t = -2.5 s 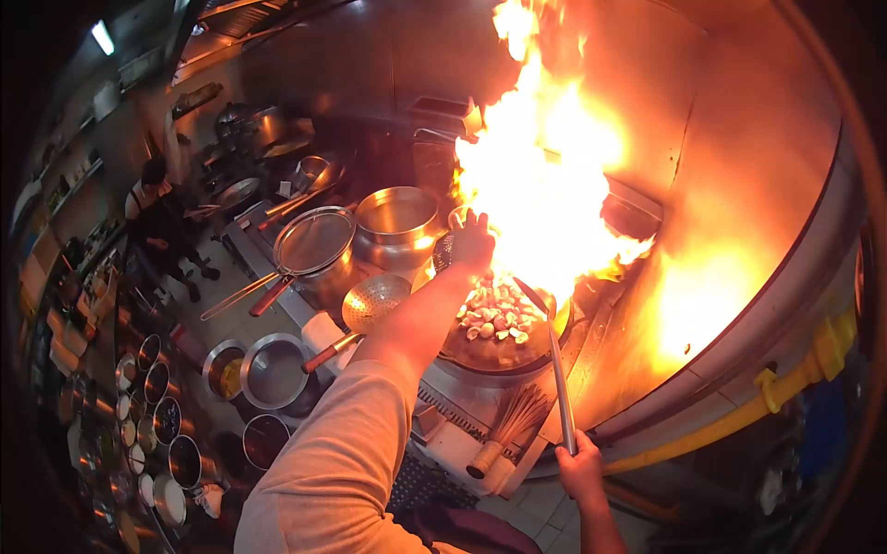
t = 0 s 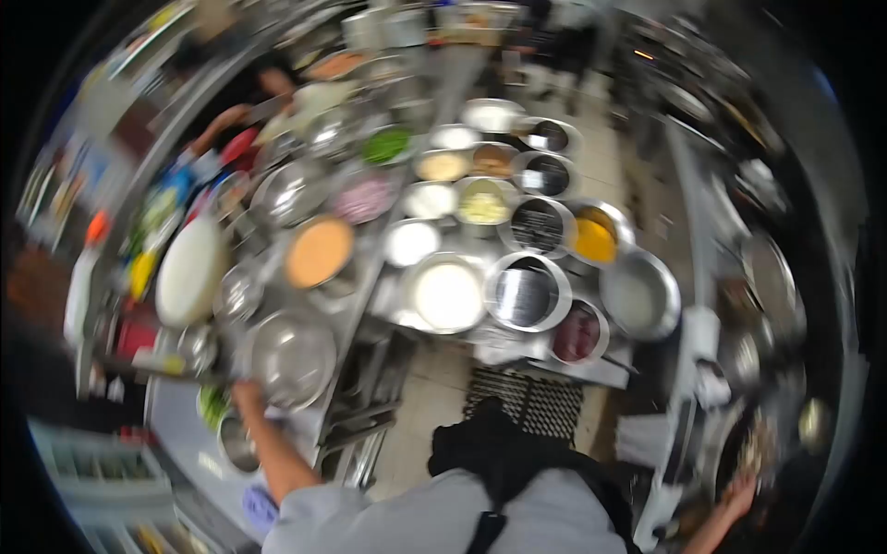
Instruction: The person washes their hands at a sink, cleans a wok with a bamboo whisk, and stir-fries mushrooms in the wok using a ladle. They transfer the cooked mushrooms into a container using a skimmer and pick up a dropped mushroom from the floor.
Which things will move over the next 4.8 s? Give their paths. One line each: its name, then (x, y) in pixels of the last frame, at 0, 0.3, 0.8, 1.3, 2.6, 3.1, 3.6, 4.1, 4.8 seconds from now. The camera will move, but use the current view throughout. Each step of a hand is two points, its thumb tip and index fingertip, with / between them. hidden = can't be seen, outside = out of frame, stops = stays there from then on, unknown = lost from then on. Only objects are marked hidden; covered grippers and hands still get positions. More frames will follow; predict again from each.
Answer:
long-handled steel ladle: (793, 450) (767, 496) (737, 517) (741, 506) (740, 519) (748, 512) (781, 491) (819, 356) (813, 391)
white cloth: (711, 382) (711, 382) (715, 382) (728, 386) (735, 471) (729, 470) (722, 458) (733, 455) (734, 457)
left hand: (250, 381)/(245, 385) (419, 293)/(403, 285) (703, 403)/(709, 376) (733, 395)/(729, 391) (745, 469)/(743, 478) (737, 467)/(736, 475) (731, 458)/(728, 464) (741, 455)/(736, 461) (745, 454)/(740, 462)
right hand: (752, 469)/(744, 466) (722, 512)/(724, 513) (711, 530)/(716, 529) (710, 531)/(719, 532) outside/(726, 547) (723, 549)/(733, 542) (753, 537)/(765, 528) (809, 372)/(808, 376) (812, 412)/(808, 401)

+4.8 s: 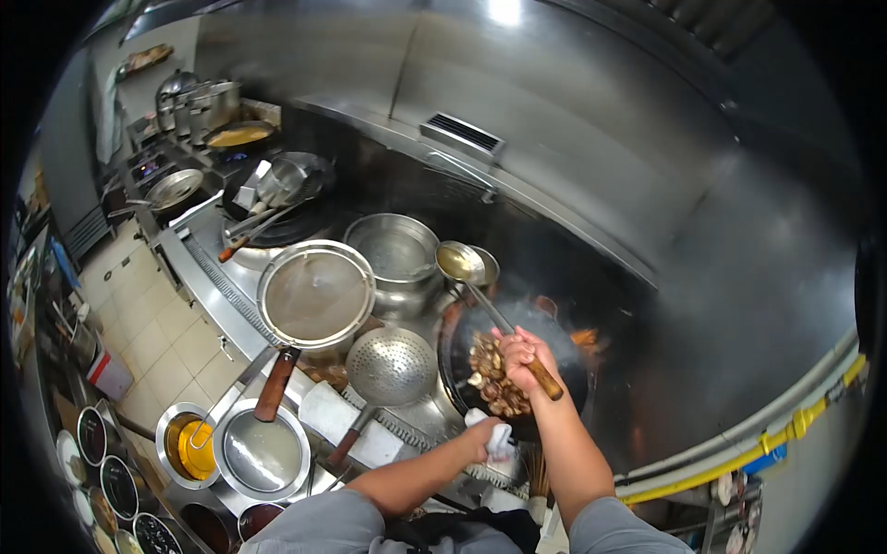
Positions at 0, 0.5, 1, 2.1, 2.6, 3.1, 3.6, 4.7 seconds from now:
long-handled steel ladle: (492, 313) (617, 397) (614, 411) (581, 475) (587, 451) (595, 443) (252, 521) (128, 535)
black wok: (513, 367) (512, 381) (515, 373) (514, 378) (505, 392) (513, 368) stops
white cloth: (495, 436) (504, 455) (501, 456) (495, 453) (487, 483) (486, 467) outside hidden
batch of mushrooms: (496, 375) (496, 375) (496, 375) (504, 383) (521, 354) (507, 383) stops
left hand: (501, 419)/(507, 428) (510, 436)/(516, 442) (507, 441)/(515, 448) (502, 436)/(510, 444) (491, 465)/(498, 471) (492, 446)/(499, 455) outside unknown
right hand: (518, 327)/(497, 330) (624, 422)/(618, 422) (628, 456)/(634, 434) (618, 516)/(614, 490) (611, 499)/(613, 470) (599, 500)/(605, 478) outside outside

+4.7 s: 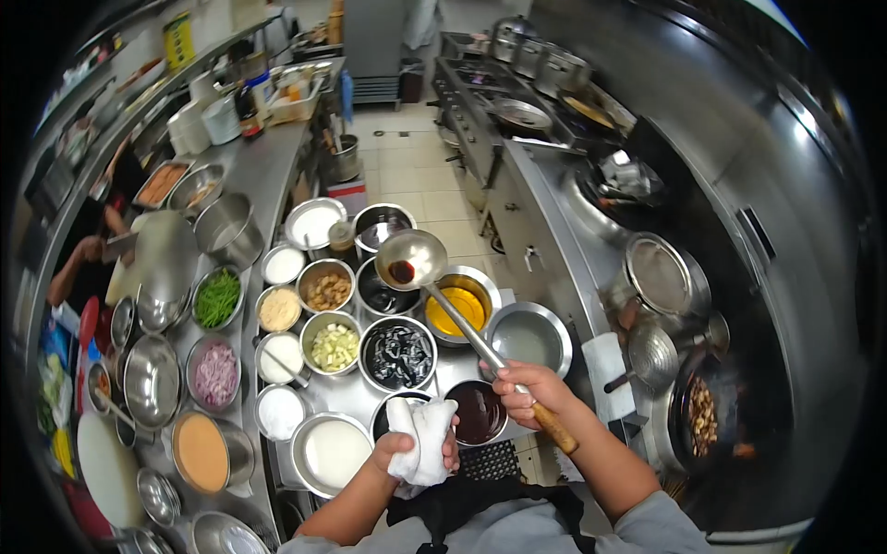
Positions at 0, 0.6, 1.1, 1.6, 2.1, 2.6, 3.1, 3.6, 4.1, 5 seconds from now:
long-handled steel ladle: (463, 325) (737, 432) (740, 453) (617, 338) (450, 323) (511, 317) (719, 442) (707, 496) (711, 470) (707, 462)
black wok: (704, 411) (704, 411) (704, 411) (704, 411) (704, 411) (704, 411) (704, 411) (712, 421) (698, 433) (706, 422)
white cloth: (421, 439) (621, 483) (653, 486) (572, 450) (490, 442) (532, 435) (655, 458) (679, 459) (658, 476) (673, 450)
batch of mushrooms: (700, 417) (700, 417) (700, 417) (700, 417) (700, 417) (700, 417) (700, 417) (712, 420) (735, 397) (704, 411)
left hand: (404, 446)/(457, 422) (618, 483)/(634, 469) (660, 480)/(659, 480) (579, 451)/(583, 444) (487, 448)/(509, 430) (539, 440)/(554, 412) (665, 446)/(663, 452) (689, 449)/(689, 456) (671, 465)/(670, 468) (678, 449)/(678, 455)
right hand: (506, 373)/(488, 367) (737, 482)/(739, 465) (736, 492)/(741, 478) (671, 418)/(652, 397) (491, 373)/(480, 348) (587, 361)/(559, 355) (731, 484)/(727, 466) (713, 537)/(726, 519) (717, 505)/(727, 492) (712, 502)/(718, 490)

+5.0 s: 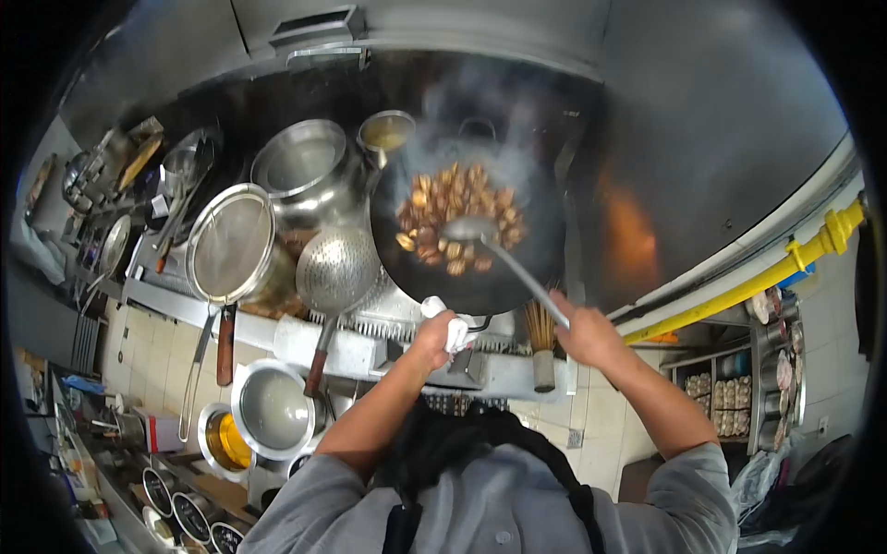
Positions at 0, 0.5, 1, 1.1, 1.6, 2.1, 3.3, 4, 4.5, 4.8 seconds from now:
long-handled steel ladle: (517, 271) (511, 226) (509, 251) (509, 251) (509, 251) (509, 251) (509, 251) (509, 251) (512, 238) (565, 321)
black wok: (468, 227) (464, 214) (463, 217) (463, 217) (463, 217) (463, 217) (463, 217) (463, 217) (463, 217) (466, 245)
white cloth: (452, 328) (450, 301) (357, 353) (359, 356) (371, 349) (396, 339) (402, 336) (392, 336) (453, 303) (477, 343)
batch of mushrooms: (457, 216) (458, 224) (457, 225) (457, 225) (457, 225) (457, 225) (457, 225) (457, 225) (457, 225) (458, 234)
left hand: (455, 318)/(464, 322) (457, 284)/(463, 292) (365, 354)/(352, 354) (369, 356)/(361, 352) (379, 343)/(377, 340) (403, 337)/(400, 335) (408, 342)/(401, 330) (392, 321)/(403, 320) (452, 282)/(468, 290) (474, 311)/(491, 316)
right hand: (566, 342)/(562, 308) (541, 280)/(544, 250) (462, 375)/(462, 337) (463, 374)/(459, 339) (463, 370)/(458, 347) (481, 373)/(479, 340) (414, 380)/(422, 342) (582, 266)/(515, 263) (542, 307)/(544, 295) (617, 382)/(613, 348)

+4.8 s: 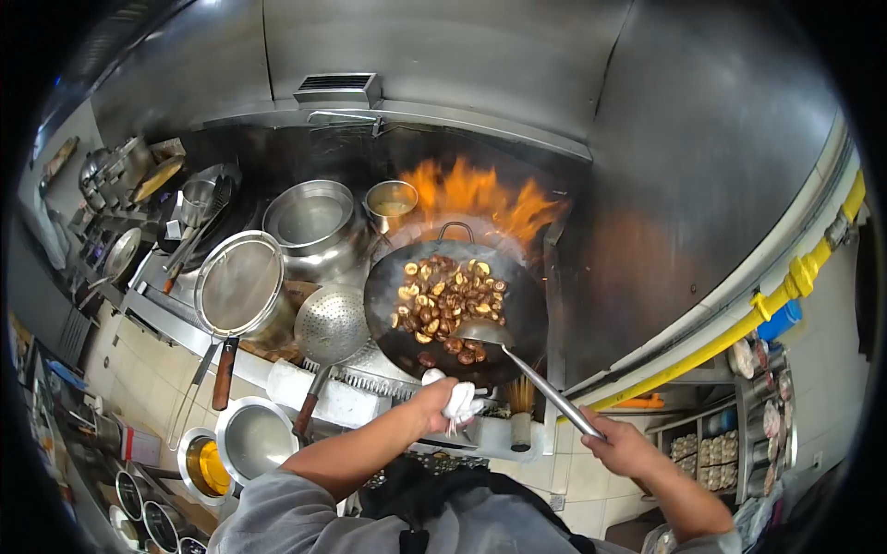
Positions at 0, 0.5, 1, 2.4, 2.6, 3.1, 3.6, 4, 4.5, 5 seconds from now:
long-handled steel ladle: (538, 382) (529, 357) (515, 344) (503, 355) (508, 331) (515, 347) (511, 372) (517, 365) (517, 336) (525, 325)
black wok: (455, 313) (451, 303) (453, 318) (459, 293) (452, 317) (458, 291) (453, 294) (454, 295) (456, 314) (453, 317)
white cloth: (457, 400) (446, 401) (450, 429) (438, 383) (443, 431) (448, 380) (441, 386) (443, 389) (451, 428) (441, 421)
batch of mushrooms: (448, 302) (445, 264) (448, 274) (450, 295) (460, 250) (449, 287) (439, 303) (450, 280) (464, 255) (445, 270)
left hand: (457, 372)/(471, 377) (447, 383)/(458, 387) (450, 407)/(461, 407) (444, 373)/(453, 379) (444, 404)/(453, 403) (451, 363)/(462, 370) (441, 367)/(454, 374) (447, 378)/(456, 382) (452, 401)/(461, 401) (443, 397)/(451, 398)
right hand: (583, 435)/(580, 405) (571, 410)/(570, 379) (552, 399)/(554, 369) (540, 402)/(540, 374) (548, 387)/(550, 357) (557, 390)/(555, 363) (555, 416)/(551, 384) (563, 415)/(563, 383) (552, 393)/(555, 362) (559, 384)/(561, 360)

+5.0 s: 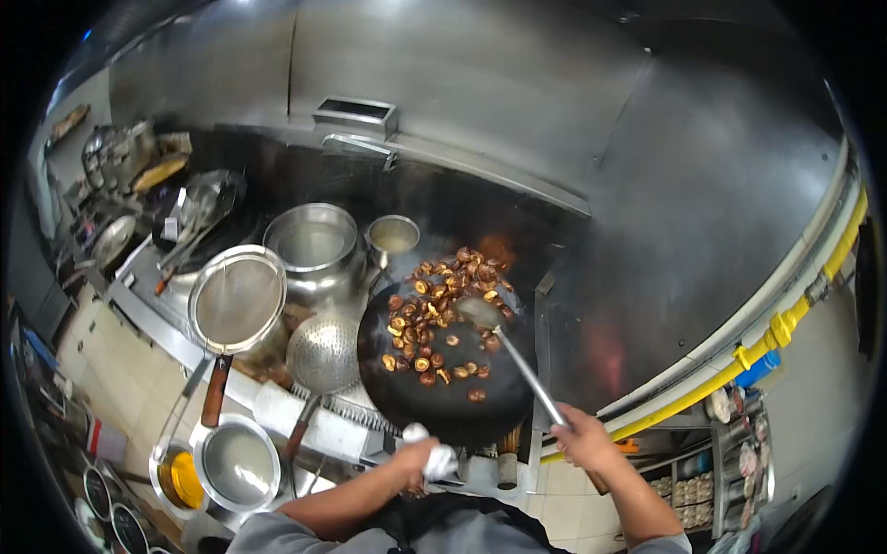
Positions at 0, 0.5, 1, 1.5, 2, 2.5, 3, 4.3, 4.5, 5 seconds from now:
long-handled steel ladle: (524, 371) (476, 364) (499, 409) (503, 395) (522, 430) (515, 412) (539, 390) (396, 361) (373, 372) (438, 343)
black wok: (448, 357) (438, 322) (439, 337) (453, 340) (457, 335) (463, 357) (468, 352) (426, 325) (417, 334) (421, 331)
white cloth: (435, 457) (434, 402) (445, 424) (436, 417) (432, 414) (434, 442) (434, 443) (437, 401) (429, 418) (415, 485)
batch of mushrooms: (445, 312) (424, 334) (431, 341) (450, 342) (451, 344) (461, 329) (458, 336) (421, 341) stops
left hand: (438, 435)/(446, 436) (437, 381)/(444, 388) (445, 407)/(455, 413) (442, 407)/(452, 414) (440, 399)/(450, 407) (438, 422)/(448, 429) (437, 431)/(445, 435) (440, 382)/(448, 388) (436, 384)/(446, 391) (423, 490)/(423, 480)
right hand: (556, 427)/(557, 405) (491, 399)/(490, 395) (547, 453)/(543, 424) (539, 440)/(540, 412) (575, 478)/(571, 447) (559, 460)/(557, 429) (574, 431)/(571, 417) (445, 386)/(431, 385) (398, 398)/(395, 390) (479, 396)/(469, 380)

